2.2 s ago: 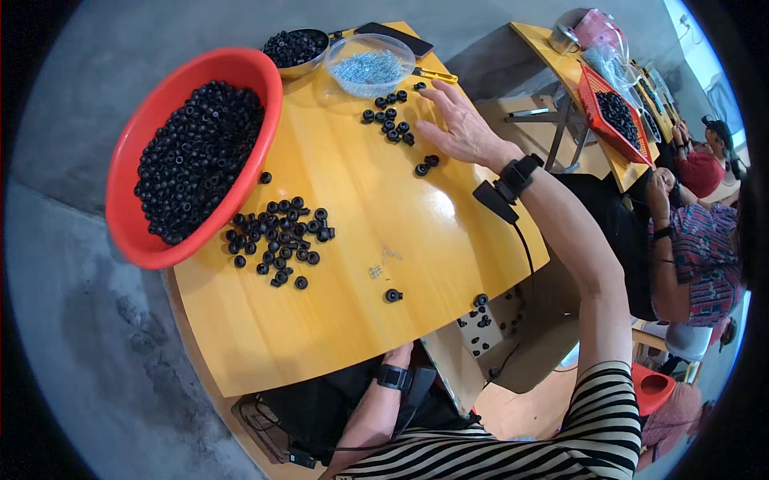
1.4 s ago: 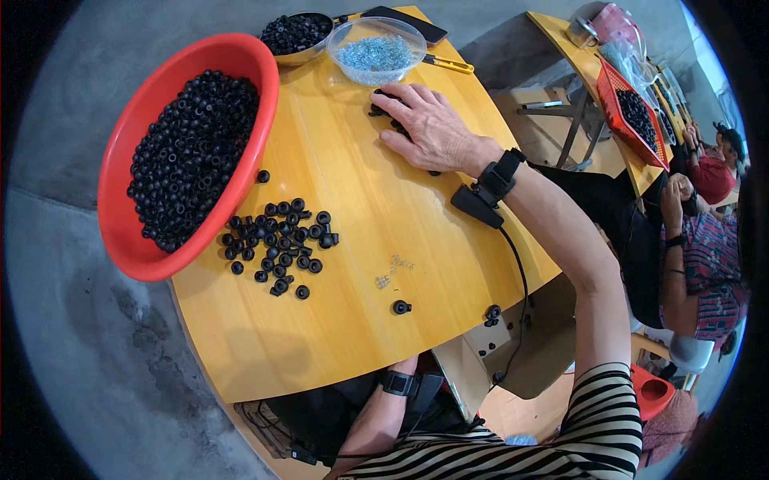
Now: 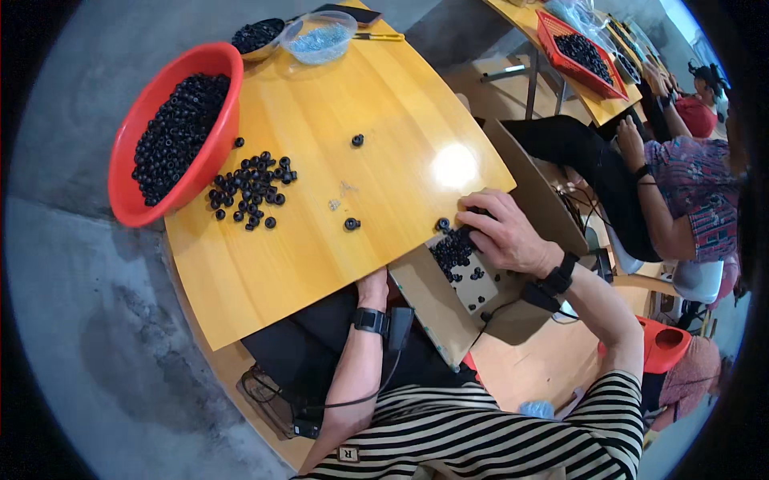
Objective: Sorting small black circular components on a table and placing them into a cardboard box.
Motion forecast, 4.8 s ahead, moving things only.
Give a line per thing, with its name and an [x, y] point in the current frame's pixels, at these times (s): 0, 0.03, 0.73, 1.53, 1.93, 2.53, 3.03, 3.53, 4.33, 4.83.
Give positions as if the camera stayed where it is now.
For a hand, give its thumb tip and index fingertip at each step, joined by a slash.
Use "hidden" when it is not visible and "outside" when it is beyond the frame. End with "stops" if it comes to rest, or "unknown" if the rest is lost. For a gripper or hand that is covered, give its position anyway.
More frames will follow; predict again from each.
cardboard box: [487, 270] [486, 269] [475, 266] [476, 253] [475, 247] [473, 242] [491, 244] [534, 298] [598, 325] [550, 427]
left hand: [382, 250]/[366, 238] [381, 249]/[366, 238] [375, 243]/[362, 238] [371, 235]/[364, 227] [385, 234]/[380, 227] [415, 255]/[408, 229] [402, 267]/[396, 230] [456, 308]/[460, 270] [525, 377]/[536, 305] outside
right hand: [477, 232]/[466, 215] [481, 234]/[469, 218] [397, 203]/[386, 182] [565, 300]/[558, 294] [583, 239]/[587, 236] [563, 229]/[565, 225] [587, 240]/[588, 239] [633, 316]/[639, 307] [659, 392]/[667, 382] unknown

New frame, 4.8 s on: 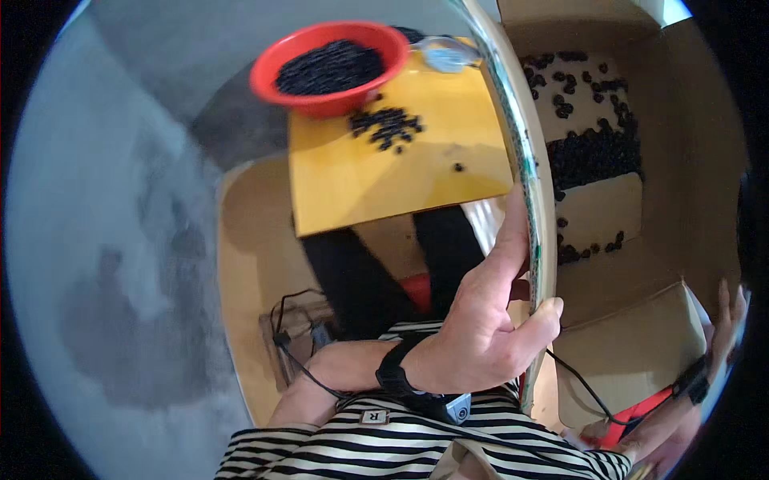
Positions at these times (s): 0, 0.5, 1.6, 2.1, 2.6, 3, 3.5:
cardboard box: [607, 180] [257, 244] [183, 243] [208, 236] [257, 232] [249, 235] [258, 241]
left hand: [545, 306]/[515, 185] [266, 428]/[175, 379] [156, 322]/[119, 311] [155, 270]/[131, 244] [201, 229]/[192, 209] [251, 300]/[242, 297] [283, 302]/[266, 303]

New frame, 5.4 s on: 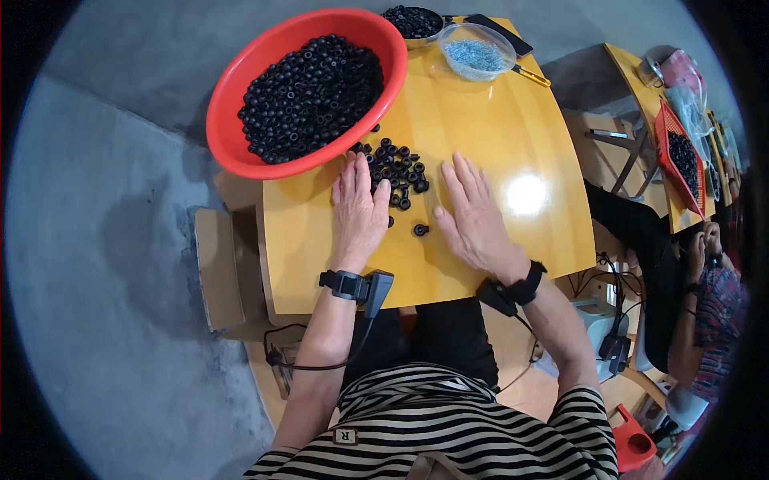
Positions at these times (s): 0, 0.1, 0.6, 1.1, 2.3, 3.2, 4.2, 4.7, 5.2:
clear plastic bowl of metal pins: [476, 53] [476, 53] [475, 52] [479, 83] [480, 93] stops
pinch of small metal pins: hidden hidden hidden hidden hidden [481, 113] [459, 191] stops
left hand: [384, 183]/[356, 155] [384, 184]/[357, 156] [383, 190]/[359, 160] [374, 189]/[355, 164] [366, 186]/[361, 167] [365, 183]/[361, 165] [364, 179]/[358, 162] [372, 182]/[363, 164] [366, 184]/[360, 164]
right hand: [444, 209]/[456, 164] [436, 189]/[450, 146] [498, 104]/[494, 76] [489, 122]/[482, 114] [477, 107]/[464, 94] [481, 126]/[477, 109] [475, 248]/[487, 189] [454, 218]/[465, 166] [499, 137]/[497, 108]

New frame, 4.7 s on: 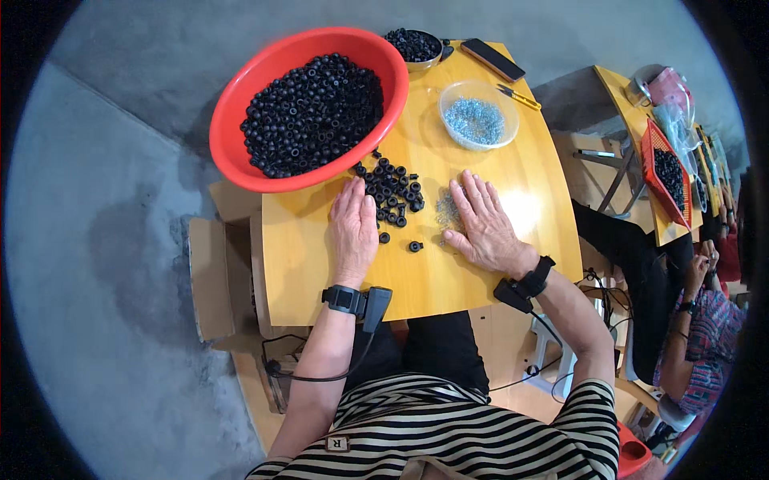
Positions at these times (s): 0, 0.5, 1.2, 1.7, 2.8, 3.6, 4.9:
clear plastic bowl of metal pins: [477, 116] [475, 111] [470, 100] stops
pinch of small metal pins: [448, 208] [452, 207] [445, 203] [454, 192] hidden [465, 188] [465, 188]
handful of black components: hidden hidden hidden hidden hidden [346, 145] [407, 138]
left hand: [369, 198]/[360, 180] [363, 199]/[357, 180] [368, 212]/[361, 190] [354, 206]/[356, 185] [240, 180]/[254, 175] [249, 187]/[264, 184] [314, 215]/[328, 215]
right hand: [446, 234]/[457, 184] [490, 157]/[489, 129] [434, 240]/[432, 198] [463, 208]/[460, 175] [369, 97]/[364, 91] [346, 164]/[340, 142] [388, 114]/[391, 112]

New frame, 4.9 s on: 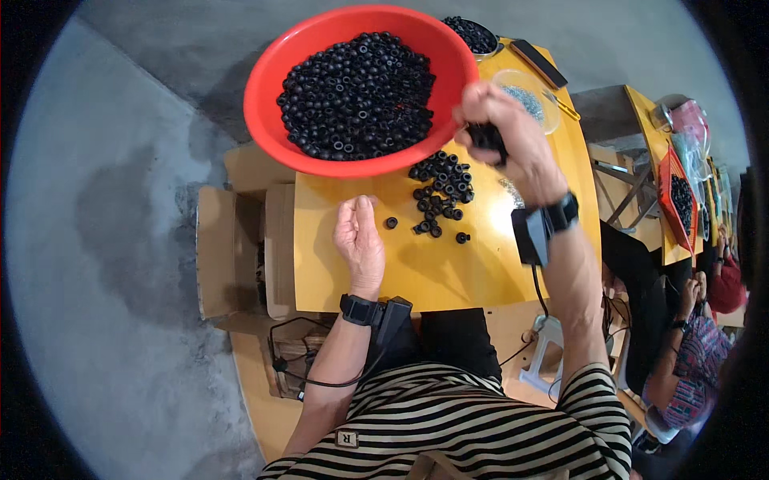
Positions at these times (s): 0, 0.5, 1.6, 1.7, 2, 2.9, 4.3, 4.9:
handful of black components: [485, 138] [463, 198] [449, 203] [451, 204] [451, 211] hidden hidden hidden
double handful of black components: hidden hidden hidden hidden hidden [354, 134] [402, 241] [393, 226]
left hand: [362, 201]/[374, 202] [406, 205]/[400, 193] [394, 202]/[393, 190] [392, 203]/[392, 191] [283, 193]/[287, 176] [339, 107]/[341, 114] [370, 222]/[383, 209] [367, 214]/[388, 208]
right hand: [467, 109]/[470, 107] [454, 198]/[458, 190] [442, 197]/[445, 189] [447, 199]/[450, 191] [485, 189]/[485, 181] [360, 153]/[382, 112] [386, 223]/[383, 222] [388, 218]/[394, 206]

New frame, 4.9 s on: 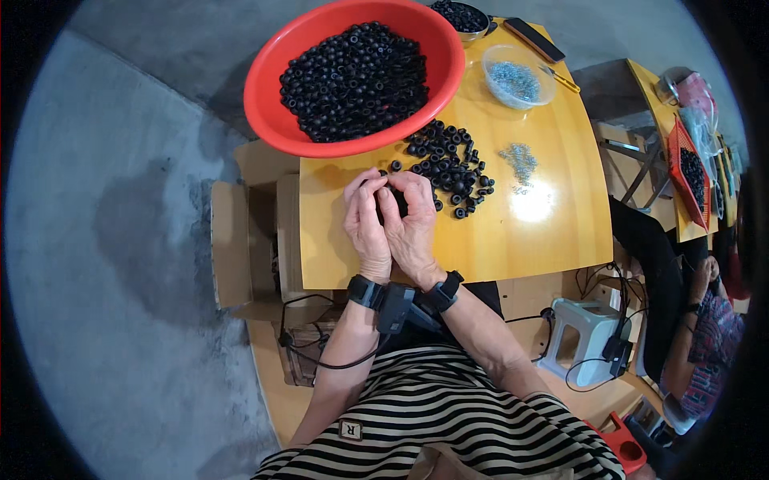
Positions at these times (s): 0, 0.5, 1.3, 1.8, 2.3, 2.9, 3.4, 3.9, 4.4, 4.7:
pinch of small metal pins: [518, 162] [518, 162] [518, 162] [518, 162] [518, 162] [518, 162] [520, 162] [513, 167] [506, 172] [508, 177]
left hand: [361, 190]/[383, 184] [357, 189]/[390, 185] [348, 167]/[351, 152] [341, 179]/[362, 160] [347, 182]/[347, 160] [321, 172]/[320, 153] [354, 208]/[346, 185] [370, 224]/[355, 199] unknown
right hand: [383, 193]/[388, 181] [385, 196]/[387, 181] [408, 213]/[404, 192] [393, 252]/[405, 181] [431, 204]/[462, 158] [435, 196]/[458, 152] [478, 182]/[495, 147] [485, 199]/[497, 160] [506, 200]/[520, 163] [522, 204]/[538, 173]

